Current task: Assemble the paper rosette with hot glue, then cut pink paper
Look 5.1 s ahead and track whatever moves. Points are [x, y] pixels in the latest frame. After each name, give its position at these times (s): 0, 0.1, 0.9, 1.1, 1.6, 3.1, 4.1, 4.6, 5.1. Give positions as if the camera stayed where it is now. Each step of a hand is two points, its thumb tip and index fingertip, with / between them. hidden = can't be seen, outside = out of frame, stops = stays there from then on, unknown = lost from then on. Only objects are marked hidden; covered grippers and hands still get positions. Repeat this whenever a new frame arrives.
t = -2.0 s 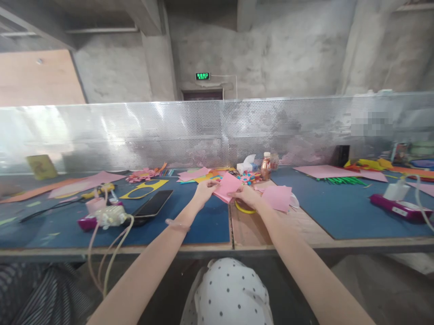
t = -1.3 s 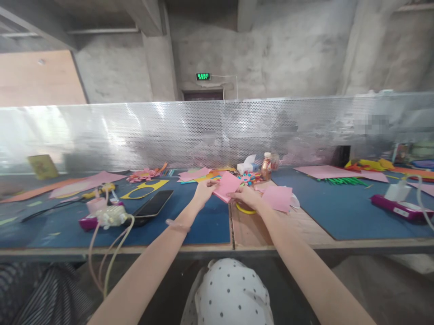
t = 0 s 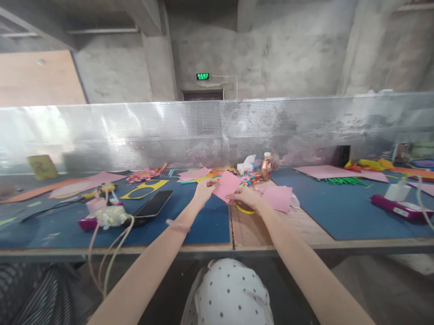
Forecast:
right hand: [226, 199]/[227, 199] [226, 199]/[226, 199] [226, 197]/[225, 199] [226, 197]/[226, 200] [226, 198]/[227, 199] [233, 187]/[235, 181] [222, 197]/[225, 181] [228, 186]/[229, 179] [235, 180]/[234, 179]

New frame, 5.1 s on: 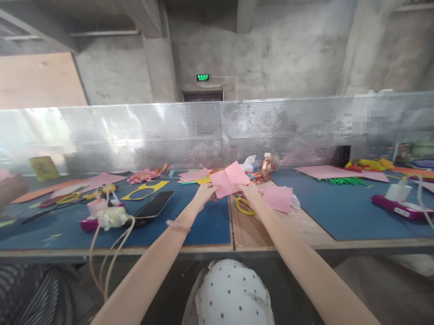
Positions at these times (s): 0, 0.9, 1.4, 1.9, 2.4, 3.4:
pink paper sheet: [227, 180] [222, 178] [211, 174] [210, 174] [211, 174] [213, 173]
yellow-handled scissors: [243, 203] [243, 203] [241, 199] [239, 199] [241, 197] [245, 175]
left hand: [222, 186]/[220, 187] [216, 183]/[215, 183] [204, 179]/[204, 180] [204, 179]/[205, 180] [204, 180]/[206, 181] [208, 179]/[206, 179]
right hand: [235, 181]/[234, 180] [234, 181]/[231, 184] [237, 196]/[246, 195] [241, 197]/[245, 195] [242, 197]/[246, 193] [244, 182]/[258, 174]

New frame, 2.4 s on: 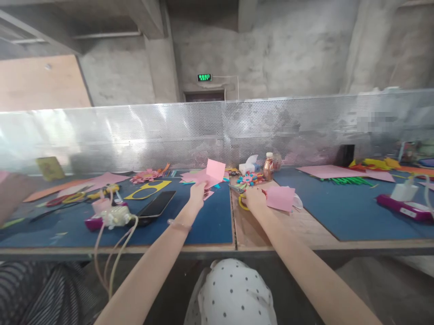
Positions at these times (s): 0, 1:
yellow-handled scissors: [243, 197] [247, 174]
right hand: [243, 197]/[248, 193] [245, 182]/[259, 174]

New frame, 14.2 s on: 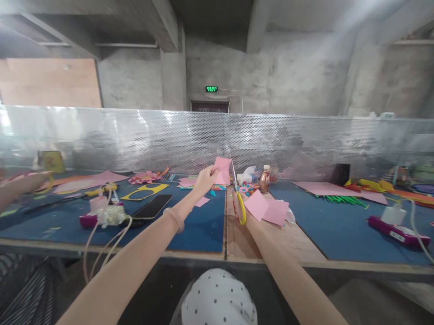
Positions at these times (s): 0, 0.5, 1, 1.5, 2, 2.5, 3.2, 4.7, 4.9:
pink paper sheet: [222, 171] [206, 189] [205, 189] [200, 190] [204, 195] [215, 203] [216, 208] [222, 202] [222, 202]
yellow-handled scissors: hidden [228, 193] [224, 206] [221, 205] [223, 206] [224, 216] stops
left hand: [219, 170]/[220, 174] [205, 187]/[205, 186] [204, 187]/[205, 187] [202, 187]/[203, 186] [205, 190]/[205, 191] [214, 191]/[217, 195] [217, 204]/[221, 197] [219, 200]/[218, 199] [219, 200]/[218, 200]

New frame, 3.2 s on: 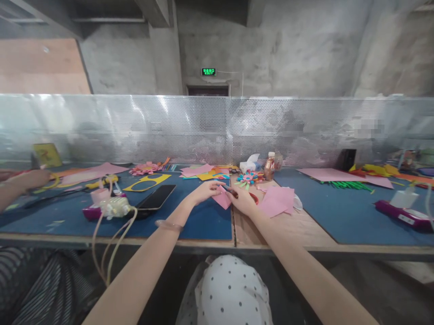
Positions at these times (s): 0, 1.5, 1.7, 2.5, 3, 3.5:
pink paper sheet: [222, 197] [228, 191] [228, 191] [230, 196] [232, 203] [231, 203]
left hand: [224, 193]/[227, 185] [225, 189]/[224, 188] [225, 189]/[224, 188] [228, 191]/[226, 193] [229, 198]/[228, 199] [228, 199]/[226, 199]
right hand: [228, 192]/[226, 190] [229, 193]/[231, 192] [229, 195]/[231, 192] [229, 191]/[229, 192] [230, 191]/[232, 194] [229, 192]/[237, 199]

